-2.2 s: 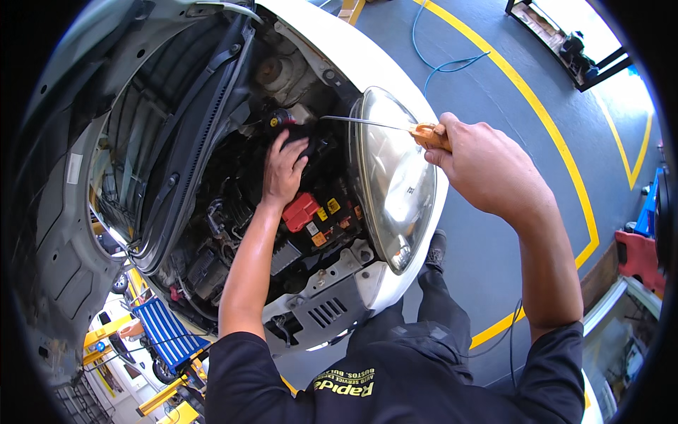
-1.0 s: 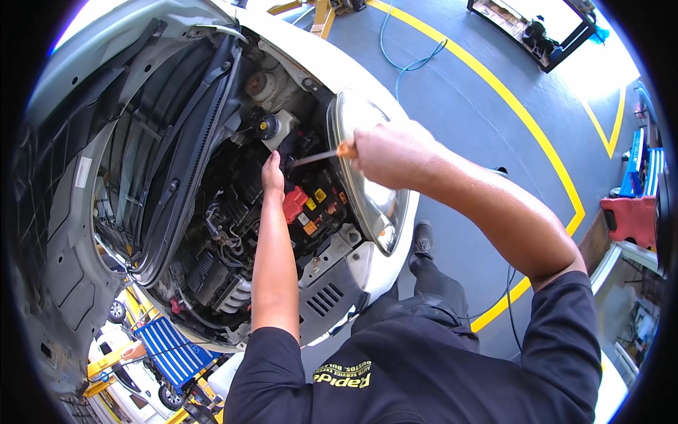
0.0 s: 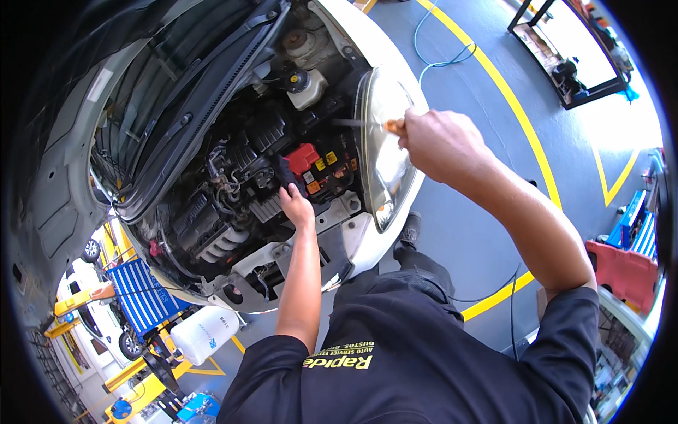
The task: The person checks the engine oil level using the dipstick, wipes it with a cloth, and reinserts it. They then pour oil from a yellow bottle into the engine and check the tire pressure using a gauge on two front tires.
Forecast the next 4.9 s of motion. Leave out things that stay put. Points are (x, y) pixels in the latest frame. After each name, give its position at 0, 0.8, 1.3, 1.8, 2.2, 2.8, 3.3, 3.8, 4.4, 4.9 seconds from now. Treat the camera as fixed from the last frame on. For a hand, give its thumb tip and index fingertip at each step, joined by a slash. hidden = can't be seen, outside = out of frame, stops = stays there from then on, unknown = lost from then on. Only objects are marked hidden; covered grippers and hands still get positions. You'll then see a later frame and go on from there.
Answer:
orange air blow gun with long nozzle: (393, 126) (401, 152) (333, 134) (289, 101) (251, 130) (217, 176) (235, 211) (302, 234) (327, 225) (386, 271)
black and red cloth: (286, 173) (292, 174) (257, 182) (239, 131) (207, 166) (192, 195) (175, 228) (210, 242) (256, 233) (275, 293)
blue air hose: (429, 67) (415, 75) (397, 78) (393, 174) (370, 188) hidden hidden hidden (415, 117) (465, 268)
left hand: (290, 182)/(285, 181) (296, 180)/(292, 183) (256, 189)/(255, 189) (252, 131)/(245, 128) (201, 170)/(202, 172) (193, 197)/(188, 198) (177, 232)/(180, 236) (218, 246)/(214, 246) (248, 237)/(252, 235) (261, 295)/(265, 288)
right hand: (403, 154)/(418, 147) (427, 178)/(435, 173) (337, 139)/(353, 125) (291, 124)/(310, 106) (255, 148)/(270, 127) (222, 193)/(233, 172) (242, 225)/(248, 210) (305, 241)/(318, 228) (336, 236)/(349, 221) (390, 292)/(403, 273)

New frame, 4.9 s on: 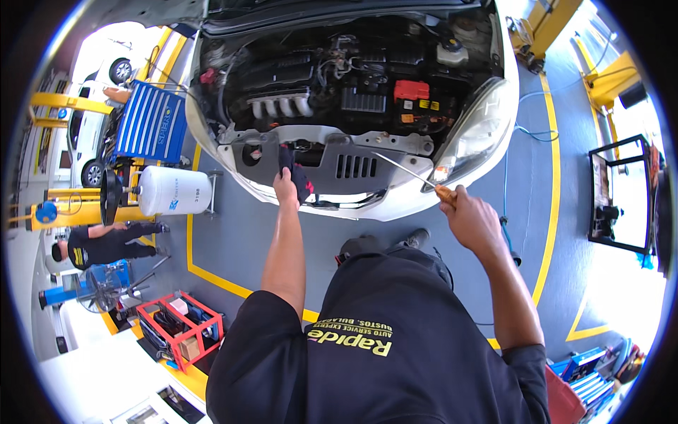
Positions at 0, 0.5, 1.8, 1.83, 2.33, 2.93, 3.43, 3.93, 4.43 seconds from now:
orange air blow gun with long nozzle: (444, 194) (445, 192) (396, 149) (390, 149) (345, 160) (345, 160) (329, 72) (352, 103) (310, 96)
black and red cloth: (296, 176) (268, 236) (242, 132) (242, 128) (262, 96) (254, 101) (247, 76) (303, 51) (280, 59)
blue air hose: (506, 228) (458, 251) (377, 205) (368, 201) (332, 187) (325, 157) (318, 129) (318, 163) (291, 138)
left hand: (283, 167)/(288, 167) (259, 226)/(266, 225) (236, 122)/(235, 115) (234, 117)/(232, 110) (262, 77)/(262, 80) (267, 80)/(265, 85) (253, 76)/(246, 78) (323, 53)/(316, 46) (292, 72)/(294, 62)
right hand: (438, 212)/(452, 207) (440, 196)/(454, 196) (386, 152)/(398, 148) (377, 152)/(388, 148) (334, 163)/(343, 164) (335, 158)/(345, 165) (320, 75)/(340, 79) (340, 105)/(358, 107) (298, 100)/(313, 103)

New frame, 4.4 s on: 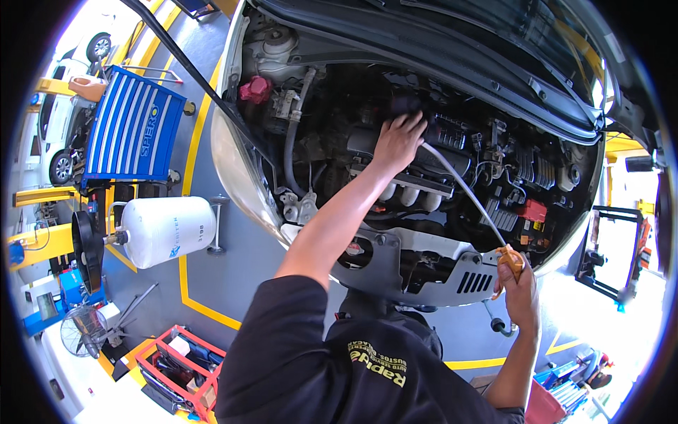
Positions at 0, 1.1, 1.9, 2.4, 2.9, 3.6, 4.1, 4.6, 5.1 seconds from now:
orange air blow gun with long nozzle: (511, 259) (454, 280) (529, 369) (592, 342) (613, 331) hidden hidden hidden hidden
black and red cloth: (400, 107) (319, 235) (360, 325) (491, 305) (553, 277) (579, 246) (603, 188) (602, 154) (599, 125)
blue air hose: (490, 313) (509, 329) (556, 346) (596, 320) (622, 304) (656, 260) (645, 193) hidden (639, 127)
left hand: (418, 140)/(422, 122) (309, 223)/(315, 211) (368, 313)/(367, 313) (502, 301)/(492, 300) (560, 272)/(554, 270) (582, 245)/(577, 240) (605, 184)/(601, 184) (595, 160)/(590, 161) (600, 120)/(595, 119)
right hand: (502, 262)/(503, 258) (456, 291)/(465, 290) (526, 377)/(527, 372) (590, 346)/(589, 345) (615, 331)/(613, 327) unknown

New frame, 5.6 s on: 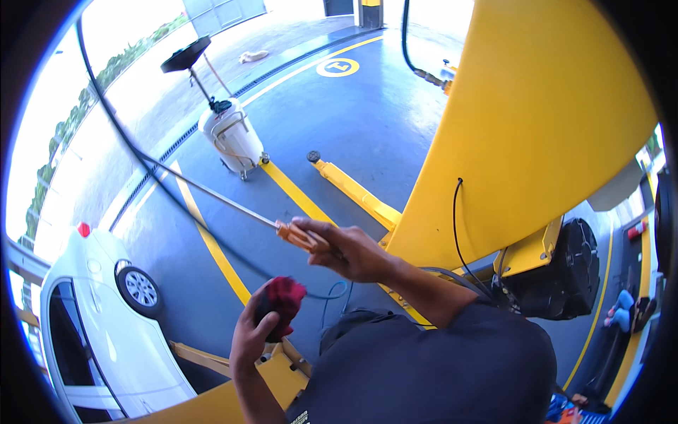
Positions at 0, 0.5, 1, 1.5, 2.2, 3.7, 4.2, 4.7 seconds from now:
orange air blow gun with long nozzle: (297, 235) (511, 331) outside hidden hidden hidden hidden hidden
black and red cloth: (279, 304) (385, 241) outside hidden hidden hidden hidden hidden
blue air hose: (323, 297) (425, 350) outside outside hidden hidden hidden hidden
left hand: (275, 317)/(269, 289) (373, 235)/(387, 219) outside outside unknown
right hand: (312, 258)/(300, 217) (479, 325)/(494, 289) outside unknown

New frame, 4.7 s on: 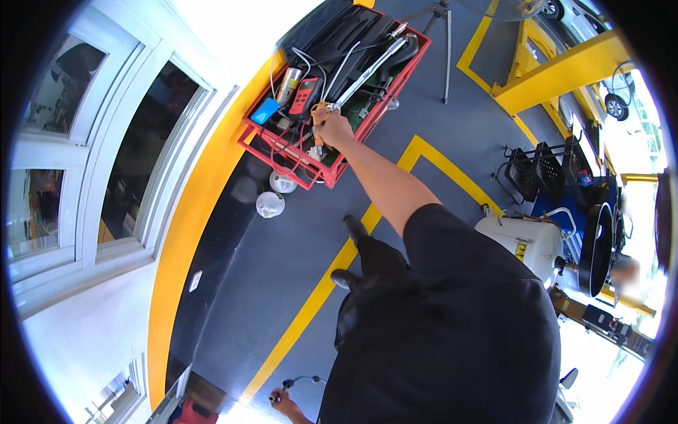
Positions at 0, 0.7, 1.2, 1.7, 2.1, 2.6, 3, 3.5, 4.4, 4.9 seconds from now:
orange air blow gun with long nozzle: (320, 114) (318, 136) (318, 136) (318, 136) hidden hidden hidden hidden hidden hidden
blue air hose: (302, 379) (321, 386) (336, 383) (344, 388) outside outside outside outside outside outside
left hand: (279, 390)/(277, 390) (299, 382)/(294, 379) (304, 408)/(298, 406) (324, 410)/(319, 409) outside outside outside outside outside outside
right hand: (313, 125)/(332, 117) (402, 104)/(402, 104) (372, 35)/(371, 27) outside unknown

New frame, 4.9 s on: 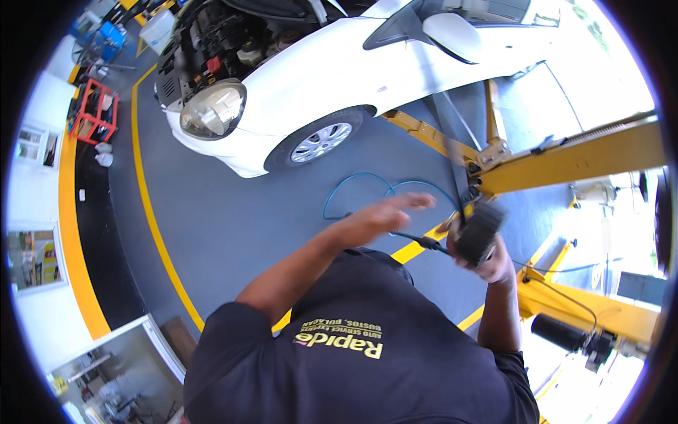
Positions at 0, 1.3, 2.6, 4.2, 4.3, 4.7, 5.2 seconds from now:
blue air hose: (366, 176) (378, 186) (384, 185) (384, 179) stops
tire inflator with pressure gauge: (477, 231) (359, 201) (369, 218) (350, 193) stops
left hand: (405, 208)/(431, 201) (314, 164)/(315, 169) (356, 245)/(356, 244) (308, 138)/(318, 133) (309, 139)/(318, 135) (307, 134)/(314, 136) (307, 132)/(312, 136)
right hand: (462, 268)/(454, 223) (370, 206)/(375, 203) (374, 228)/(378, 227) (358, 207)/(360, 206) stops

